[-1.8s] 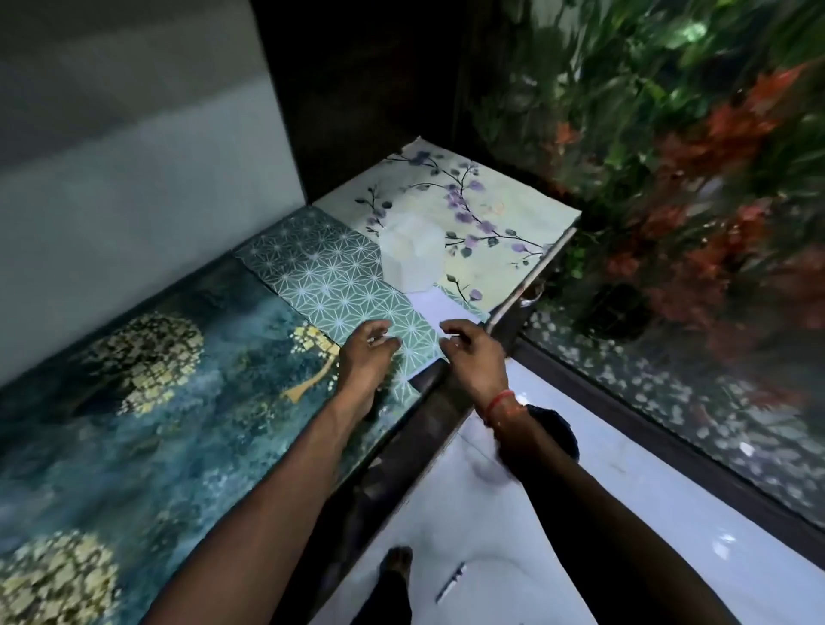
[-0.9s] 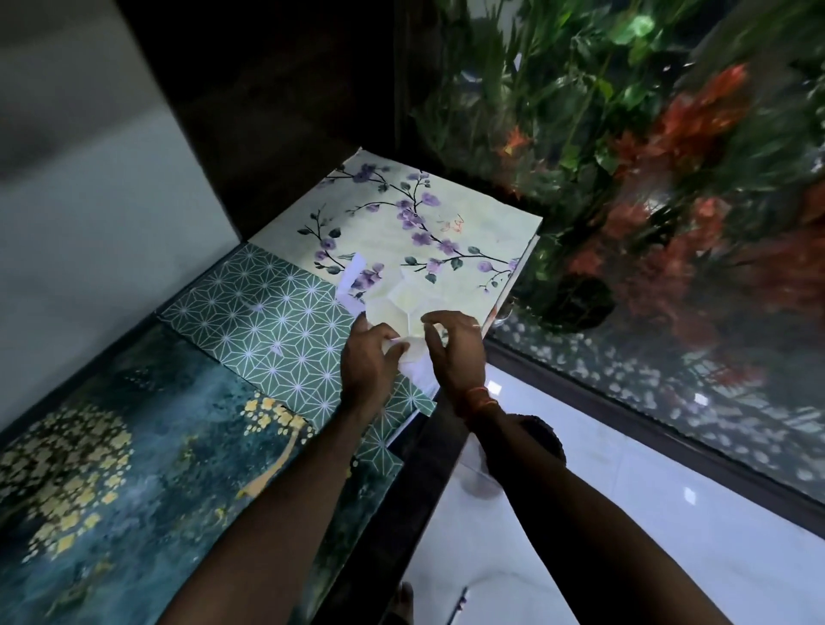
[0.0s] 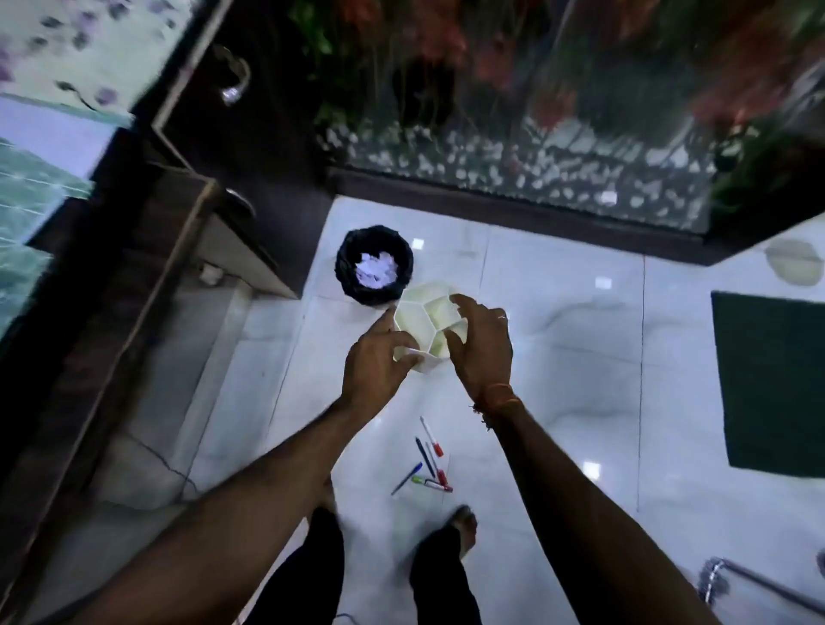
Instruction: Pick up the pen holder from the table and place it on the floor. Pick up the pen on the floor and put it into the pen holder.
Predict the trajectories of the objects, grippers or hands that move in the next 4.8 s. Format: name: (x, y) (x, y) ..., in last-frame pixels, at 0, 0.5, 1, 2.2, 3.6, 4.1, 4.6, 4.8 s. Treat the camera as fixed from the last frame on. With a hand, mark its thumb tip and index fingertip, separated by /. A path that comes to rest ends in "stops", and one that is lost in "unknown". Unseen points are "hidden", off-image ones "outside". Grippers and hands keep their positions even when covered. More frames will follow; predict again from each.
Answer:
white hexagonal pen holder: (429, 323) (438, 371) (430, 363) (432, 378) stops
white marker with colored label: (351, 416) (351, 416) (351, 416) (405, 383) (421, 350) stops
white marker with red cap: (432, 438) (432, 438) (432, 438) (427, 398) (440, 346) stops
white marker with red cap: (437, 466) (437, 466) (437, 466) (437, 466) (446, 456) (441, 405) (477, 335) (485, 310)
blue ballpoint pen: (407, 478) (407, 478) (407, 478) (407, 478) (407, 478) (403, 458) (436, 387) (444, 364)
left hand: (421, 362)/(415, 354) (432, 398)/(428, 393) (420, 383)/(422, 375) (402, 382)/(404, 376) (415, 464)/(412, 459) (417, 456)/(414, 451) (432, 394)/(432, 389) (435, 381)/(435, 378)
right hand: (454, 337)/(454, 303) (447, 390)/(452, 367) (435, 376)/(442, 357) (424, 409)/(430, 405) (432, 471)/(441, 459) (437, 431)/(439, 424) (451, 382)/(454, 378) (456, 371)/(457, 366)

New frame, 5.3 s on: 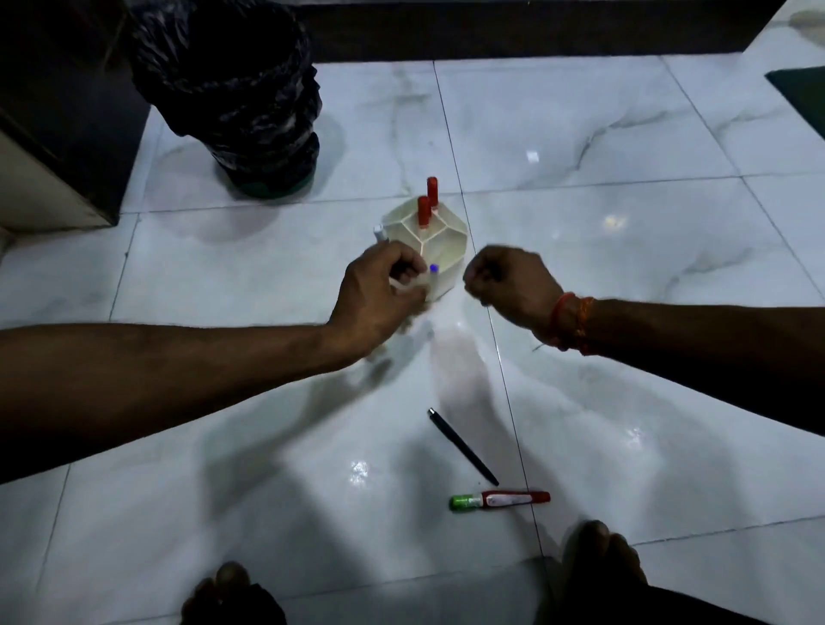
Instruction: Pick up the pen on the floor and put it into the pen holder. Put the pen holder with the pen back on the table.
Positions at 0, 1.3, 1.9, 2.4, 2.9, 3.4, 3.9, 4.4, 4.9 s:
white hexagonal pen holder: (425, 246) (425, 246) (425, 246) (425, 246) (403, 188) hidden hidden hidden hidden
black pen: (463, 446) (404, 284) (391, 176) (386, 224) (386, 224) (386, 224) (386, 224) (386, 224) hidden
red correction pen with green cap: (499, 499) (467, 306) (447, 221) (441, 247) stops
left hand: (425, 301)/(421, 282) (405, 269)/(400, 263) (398, 162)/(391, 147) (373, 220)/(371, 220) (348, 177)/(370, 171) unknown
right hand: (477, 301)/(472, 298) (468, 326)/(472, 312) (445, 227)/(450, 211) (457, 261)/(475, 247) (432, 210)/(431, 205) unknown

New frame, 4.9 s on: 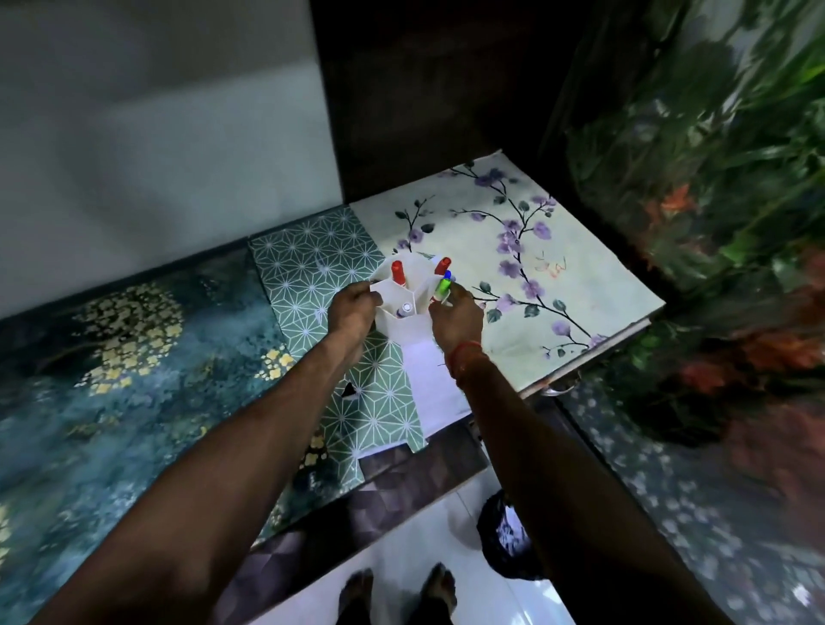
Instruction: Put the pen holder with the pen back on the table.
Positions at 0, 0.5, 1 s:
left hand: (384, 306)/(386, 290) (414, 370)/(417, 364) (584, 575)/(596, 531)
right hand: (430, 303)/(435, 292) (463, 364)/(464, 356) outside/(684, 614)

